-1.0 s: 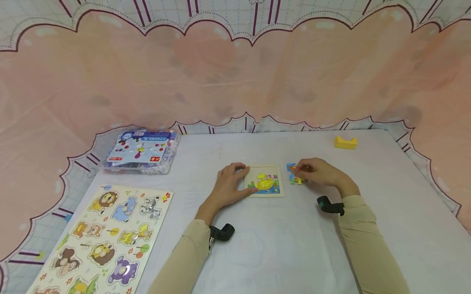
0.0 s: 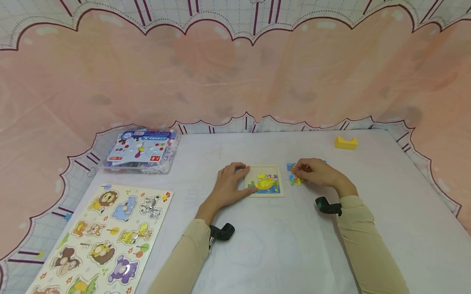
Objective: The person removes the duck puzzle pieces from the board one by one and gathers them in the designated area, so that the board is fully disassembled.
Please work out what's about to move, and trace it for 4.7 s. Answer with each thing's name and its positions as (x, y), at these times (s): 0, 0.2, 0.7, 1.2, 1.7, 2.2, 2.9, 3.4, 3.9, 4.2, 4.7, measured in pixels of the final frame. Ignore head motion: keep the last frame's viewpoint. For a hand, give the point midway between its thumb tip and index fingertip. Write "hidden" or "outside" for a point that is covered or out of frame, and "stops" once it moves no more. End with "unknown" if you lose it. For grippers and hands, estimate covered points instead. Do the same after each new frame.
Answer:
right hand: (290, 174) (289, 173) (288, 173) (271, 176) (264, 178) (264, 177) (264, 176) (264, 176) (264, 175) (266, 174) (271, 173)

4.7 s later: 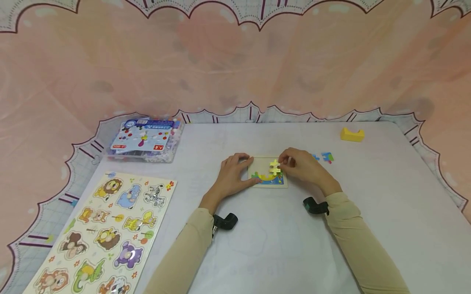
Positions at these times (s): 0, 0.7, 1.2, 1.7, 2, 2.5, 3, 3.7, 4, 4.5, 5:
yellow duck body puzzle piece: (275, 167) (285, 167) (292, 168) (298, 168) (302, 169) (306, 170) (310, 171) stops
right hand: (275, 165) (285, 165) (290, 166) (298, 166) (301, 166) (305, 167) (309, 169) (312, 169) (312, 169) (309, 166) (298, 164)

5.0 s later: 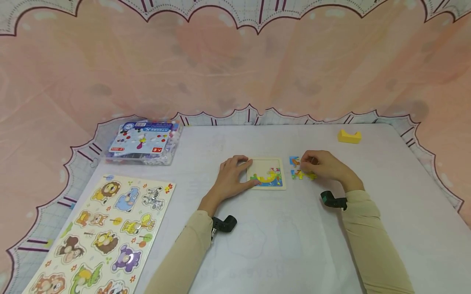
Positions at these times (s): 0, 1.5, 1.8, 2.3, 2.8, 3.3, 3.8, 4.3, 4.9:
duck tail puzzle piece with pink flower: (275, 172) (275, 172) (275, 172) (275, 172) (278, 172) (285, 169) (297, 169) (306, 166) (318, 168)
right hand: (296, 166) (275, 172) (275, 172) (274, 171) (277, 169) (284, 166) (294, 164) (303, 162) (315, 162)

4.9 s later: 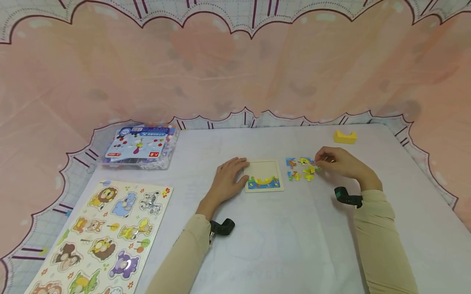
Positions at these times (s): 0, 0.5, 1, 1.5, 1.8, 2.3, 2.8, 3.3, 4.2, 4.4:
duck tail puzzle piece with pink flower: (313, 168) (321, 172) stops
right hand: (311, 163) (317, 167) (320, 168) (319, 169) (318, 169) (319, 167) (310, 163) (293, 165) (272, 172) (268, 174)

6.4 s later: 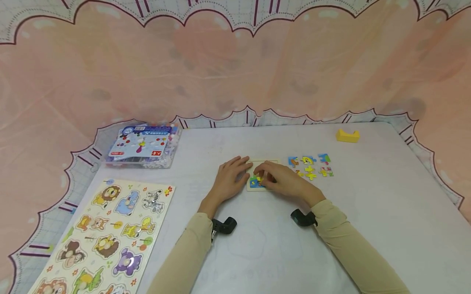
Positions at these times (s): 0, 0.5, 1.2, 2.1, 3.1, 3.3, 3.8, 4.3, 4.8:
blue corner puzzle piece with green leaves: (255, 182) (256, 183) (258, 181) (270, 176) (295, 184) (298, 186) (299, 188) stops
right hand: (253, 178) (251, 180) (253, 176) (267, 170) (291, 177) (292, 179) (293, 181) (291, 181) (278, 179)

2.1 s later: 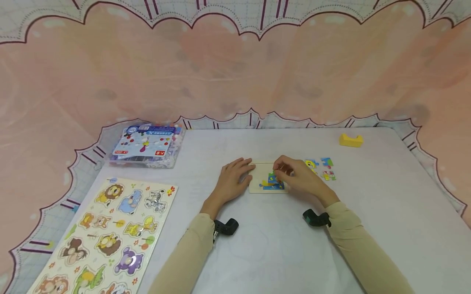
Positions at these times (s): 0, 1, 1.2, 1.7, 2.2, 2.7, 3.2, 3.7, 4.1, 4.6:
blue corner puzzle piece with green leaves: (273, 179) (298, 187) (300, 189) (302, 191) stops
right hand: (270, 172) (293, 180) (295, 182) (295, 184) (294, 184) (281, 182) (265, 183) stops

